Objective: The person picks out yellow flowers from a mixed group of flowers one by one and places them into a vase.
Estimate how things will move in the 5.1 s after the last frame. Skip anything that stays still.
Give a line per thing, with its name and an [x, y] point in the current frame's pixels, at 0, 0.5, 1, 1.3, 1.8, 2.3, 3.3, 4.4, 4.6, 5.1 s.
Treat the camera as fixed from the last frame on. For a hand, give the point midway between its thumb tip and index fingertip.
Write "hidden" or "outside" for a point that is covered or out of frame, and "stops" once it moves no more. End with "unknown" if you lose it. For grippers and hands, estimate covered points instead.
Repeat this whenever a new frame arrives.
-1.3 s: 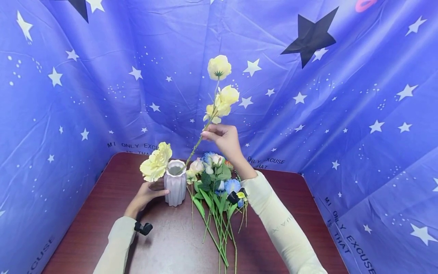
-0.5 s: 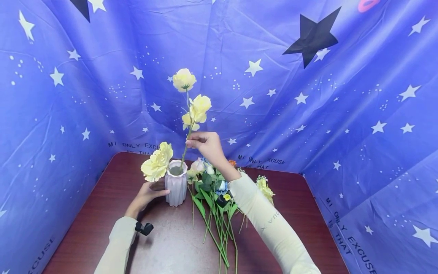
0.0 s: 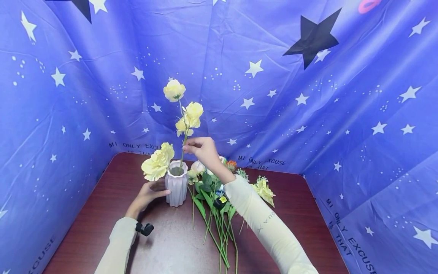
yellow flower stem with three blooms: [185, 117] [182, 121] [180, 124] [179, 126] [178, 129] [180, 129] [183, 128] stops
right hand: [188, 147] [186, 149] [186, 152] [186, 155] [185, 158] [186, 158] [188, 157] [196, 160] [204, 159] [229, 161]

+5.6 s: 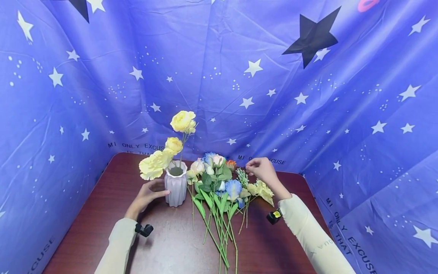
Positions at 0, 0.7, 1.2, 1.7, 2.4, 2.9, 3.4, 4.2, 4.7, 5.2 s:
large ruffled yellow flower: [264, 193] [264, 193] [264, 193] [264, 193] [264, 193] [264, 189] [265, 188] [264, 181] [262, 175] [261, 170]
right hand: [252, 168] [267, 187] [265, 196] [264, 199] [260, 200] [258, 202] [259, 200] [260, 195] [259, 192] [258, 185]

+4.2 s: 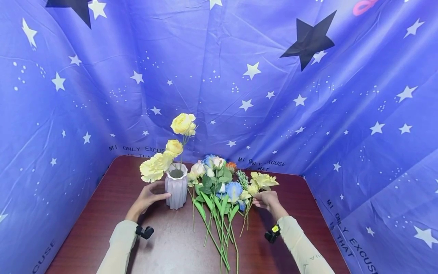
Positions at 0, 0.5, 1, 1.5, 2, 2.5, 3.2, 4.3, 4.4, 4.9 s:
large ruffled yellow flower: [264, 182] [261, 176] [260, 170] [256, 164] [257, 159] [253, 142] [246, 122] [217, 124] [215, 124] [212, 131]
right hand: [260, 197] [260, 194] [258, 187] [256, 182] [258, 178] [252, 162] [242, 143] [210, 144] [207, 145] [204, 148]

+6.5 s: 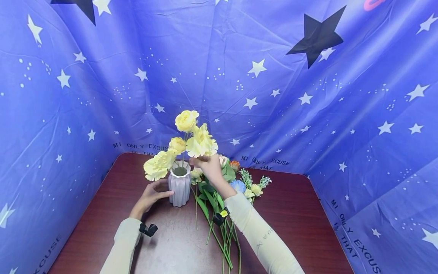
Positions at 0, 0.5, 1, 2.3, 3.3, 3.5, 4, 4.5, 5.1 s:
large ruffled yellow flower: [201, 144] [200, 145] [198, 146] [193, 149] [194, 152] [193, 162] stops
right hand: [196, 159] [195, 161] [193, 162] [193, 166] [200, 167] [204, 170] [210, 167] [212, 169] [207, 178]

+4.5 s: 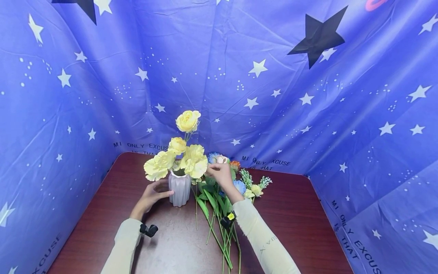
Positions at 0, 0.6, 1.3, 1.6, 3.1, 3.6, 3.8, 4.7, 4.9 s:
yellow flower stem with two blooms: [196, 182] [196, 182] [196, 182] [196, 182] [195, 183] [197, 183] [197, 182] [202, 179] [205, 177]
right hand: [212, 169] [208, 178] [203, 188] [202, 191] [202, 194] [200, 195] [200, 194] [206, 192] [209, 189]

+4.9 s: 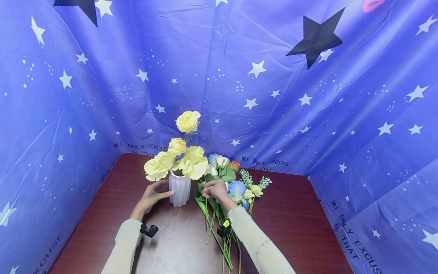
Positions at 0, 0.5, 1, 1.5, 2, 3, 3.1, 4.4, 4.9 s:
yellow flower stem with two blooms: [205, 177] [210, 167] [214, 161] [215, 156] [218, 150] [219, 137] [220, 136] [195, 130] [180, 123]
right hand: [209, 189] [214, 187] [217, 184] [221, 179] [225, 175] [224, 163] [224, 162] [207, 157] [195, 152]

